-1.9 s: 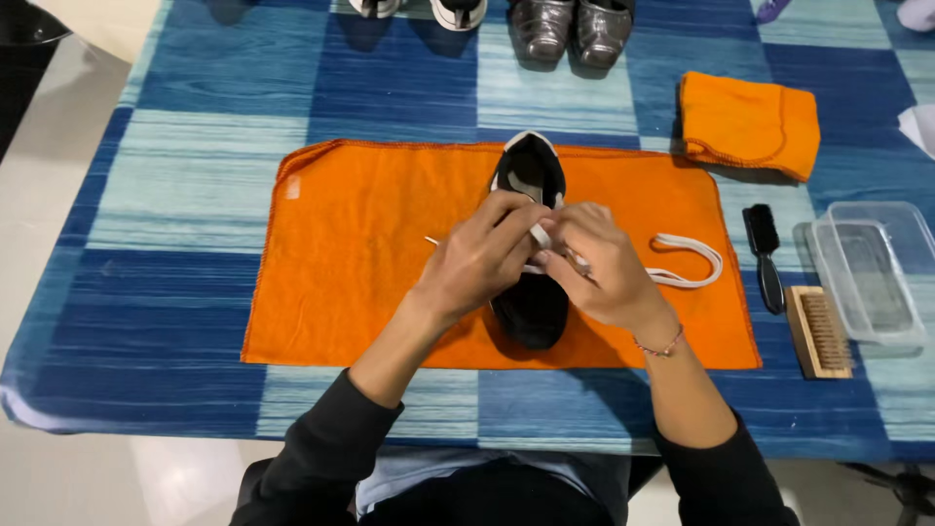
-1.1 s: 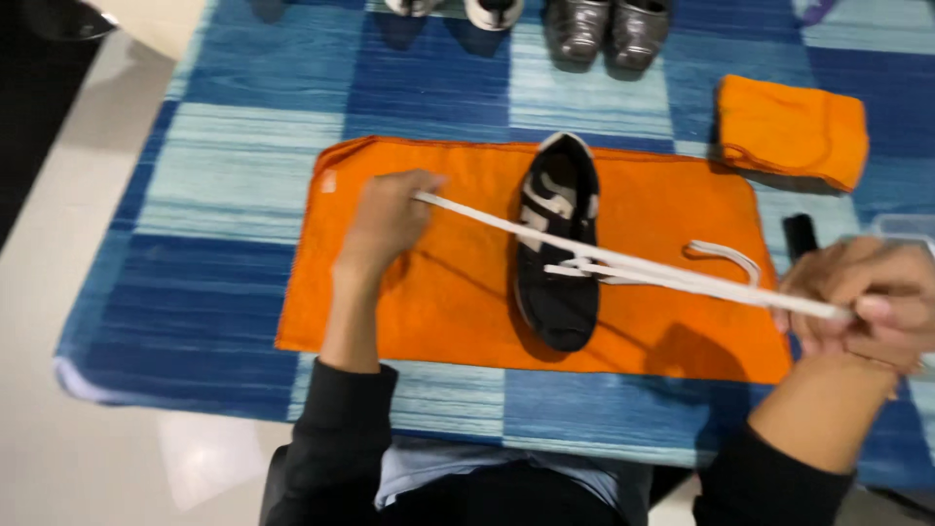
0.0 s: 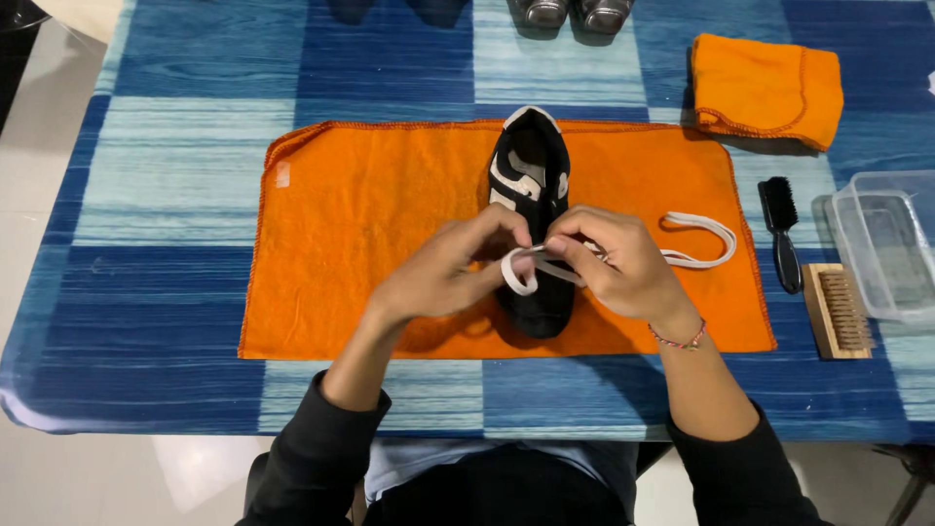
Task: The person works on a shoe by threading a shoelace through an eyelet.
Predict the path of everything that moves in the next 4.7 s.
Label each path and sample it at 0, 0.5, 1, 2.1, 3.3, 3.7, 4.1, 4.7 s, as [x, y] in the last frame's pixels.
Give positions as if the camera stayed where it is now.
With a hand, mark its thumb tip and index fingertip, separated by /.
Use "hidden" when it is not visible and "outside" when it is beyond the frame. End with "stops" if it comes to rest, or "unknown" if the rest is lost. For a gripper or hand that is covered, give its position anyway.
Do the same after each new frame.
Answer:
white shoelace: [544, 263] [530, 256] [577, 258] [529, 253] [526, 254] [533, 247] [559, 242] [530, 250]
left hand: [525, 268]/[531, 247] [514, 252]/[524, 233] [494, 230]/[501, 221] [495, 237]/[496, 236] [527, 260]/[531, 209] [523, 267]/[526, 207] [516, 270]/[522, 207] [453, 299]/[465, 233]
right hand: [551, 239]/[548, 250] [534, 236]/[530, 241] [519, 395]/[509, 390] [544, 231]/[522, 233] [535, 242]/[539, 245] [551, 234]/[552, 235] [603, 232]/[601, 225] [546, 239]/[540, 234]

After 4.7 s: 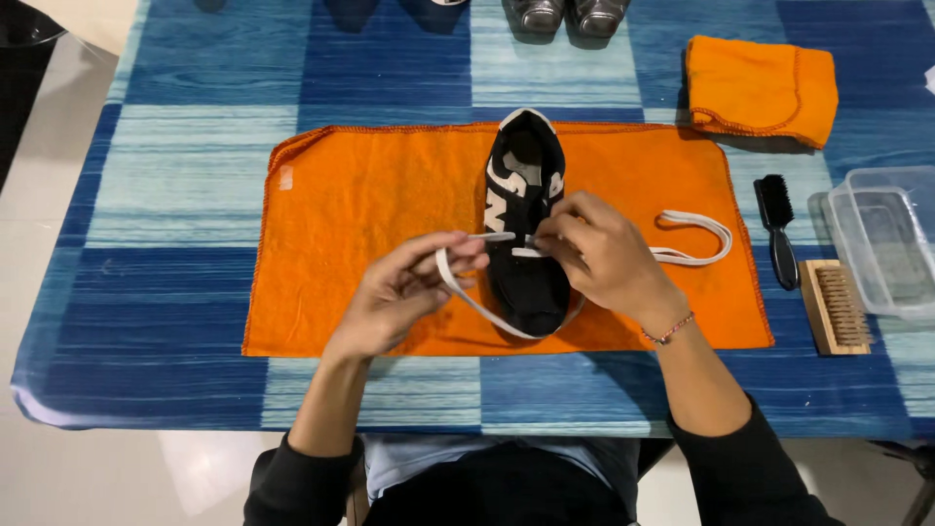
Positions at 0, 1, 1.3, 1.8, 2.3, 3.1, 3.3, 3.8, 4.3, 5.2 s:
white shoelace: [526, 248] [522, 250] [527, 250] [538, 250] [512, 248] [545, 245] [551, 239] [530, 242] [543, 240] [541, 240]
left hand: [450, 297]/[461, 232] [509, 391]/[502, 374] [537, 403]/[519, 375] [562, 404]/[575, 427] [379, 246]/[369, 250] [525, 271]/[521, 210] [522, 274]/[513, 216] [516, 272]/[515, 211] [519, 274]/[504, 218] [520, 273]/[513, 213]
right hand: [543, 239]/[536, 234] [541, 240]/[547, 235] [544, 240]/[550, 241] [542, 241]/[546, 244] [550, 234]/[551, 237] [563, 230]/[566, 235] [600, 224]/[604, 230] [538, 236]/[548, 238] [573, 228]/[583, 232] [555, 231]/[561, 233]

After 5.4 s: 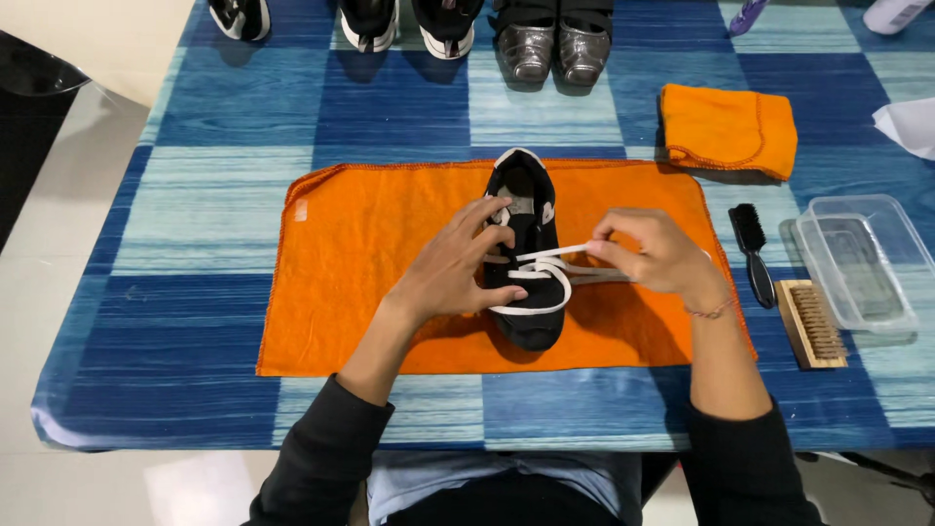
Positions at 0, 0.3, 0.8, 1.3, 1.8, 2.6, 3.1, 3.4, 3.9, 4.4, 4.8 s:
left hand: [523, 296]/[512, 245] [522, 298]/[516, 240] [529, 292]/[510, 246] [528, 294]/[521, 240] [526, 293]/[517, 245] [522, 293]/[506, 249] [525, 326]/[524, 242] [522, 328]/[511, 252] [526, 321]/[516, 245] stops
right hand: [589, 247]/[596, 251] [584, 249]/[582, 243] [568, 251]/[576, 254] [579, 251]/[577, 226] [563, 261]/[569, 257] [656, 233]/[663, 229] [535, 264]/[548, 258] [591, 240]/[591, 245] [584, 245]/[585, 225] [557, 259]/[559, 259] [592, 241]/[595, 234]

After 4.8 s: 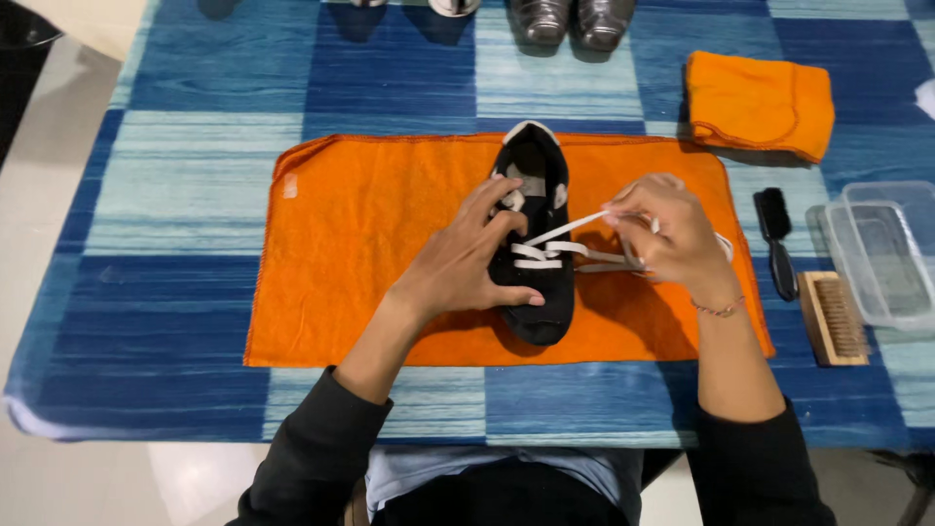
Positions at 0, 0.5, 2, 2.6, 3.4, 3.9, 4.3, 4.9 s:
white shoelace: [557, 245] [567, 244] [553, 255] [557, 255] [543, 245] [536, 241] [541, 247] [528, 245]
left hand: [540, 309]/[520, 235] [535, 298]/[519, 231] [523, 357]/[510, 322] [543, 289]/[548, 255] [503, 225]/[510, 215] [483, 219]/[490, 216] [512, 236]/[522, 224] [456, 196]/[460, 189]
right hand: [607, 226]/[610, 219] [615, 227]/[623, 226] [588, 306]/[576, 320] [569, 271]/[577, 263] [578, 260]/[565, 241] [581, 259]/[568, 246] [574, 259]/[561, 249] [580, 247]/[569, 239]

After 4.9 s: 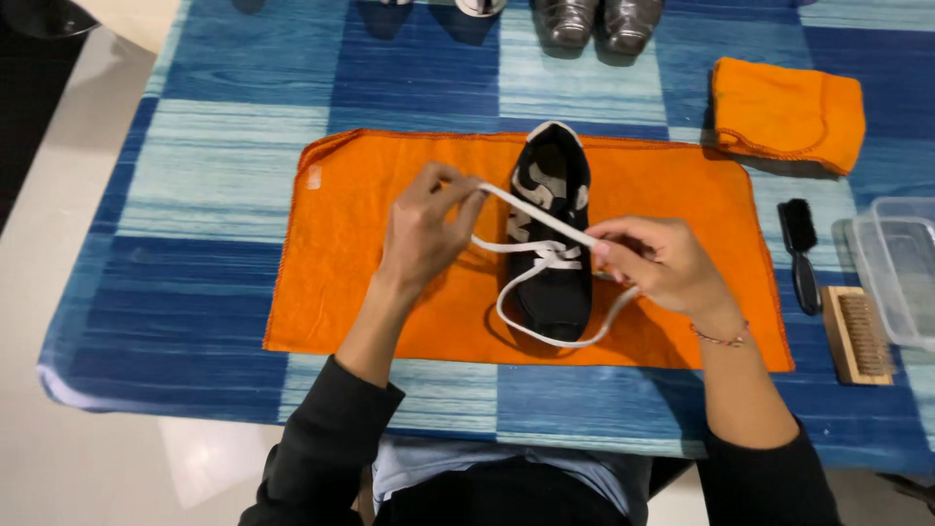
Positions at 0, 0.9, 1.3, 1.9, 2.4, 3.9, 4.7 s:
white shoelace: [549, 245] [570, 245] [552, 245] [555, 248] [539, 243] [531, 251] [542, 253]
left hand: [480, 194]/[484, 187] [557, 254]/[559, 217] [467, 189]/[465, 196] [526, 227]/[532, 227] [458, 191]/[456, 180] [487, 190]/[484, 171] [516, 216]/[518, 220]
right hand: [601, 250]/[590, 242] [599, 251]/[591, 242] [625, 237]/[613, 225] [593, 262]/[581, 246] [607, 255]/[594, 249] [574, 268]/[557, 260] [584, 239]/[572, 226]

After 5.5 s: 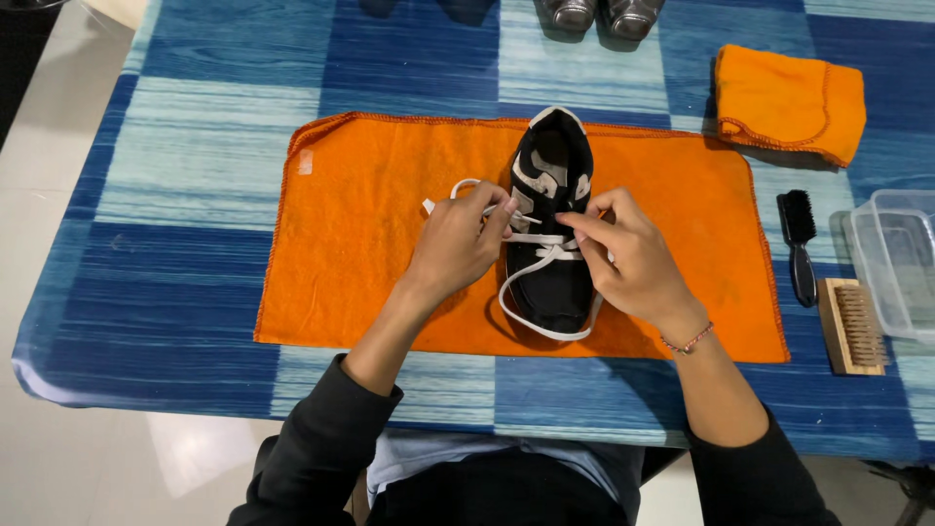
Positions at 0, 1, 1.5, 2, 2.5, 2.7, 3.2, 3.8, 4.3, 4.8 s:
white shoelace: [542, 243] [543, 242] [538, 244] [553, 242] [563, 239] [545, 243] [553, 244] [566, 236] [545, 236] [558, 236]
left hand: [510, 210]/[511, 213] [524, 224]/[531, 224] [535, 228]/[550, 186] [550, 233]/[564, 192] [538, 225]/[563, 200] [530, 228]/[533, 190] [551, 245]/[562, 207] [546, 248]/[557, 216] [527, 244]/[537, 194] [488, 216]/[485, 238]
right hand: [584, 234]/[563, 222] [576, 228]/[557, 217] [556, 232]/[553, 222] [581, 221]/[577, 227] [621, 229]/[614, 213] [567, 235]/[569, 194] [568, 232]/[573, 231] [675, 209]/[677, 214] [558, 230]/[562, 203] [608, 223]/[608, 219]

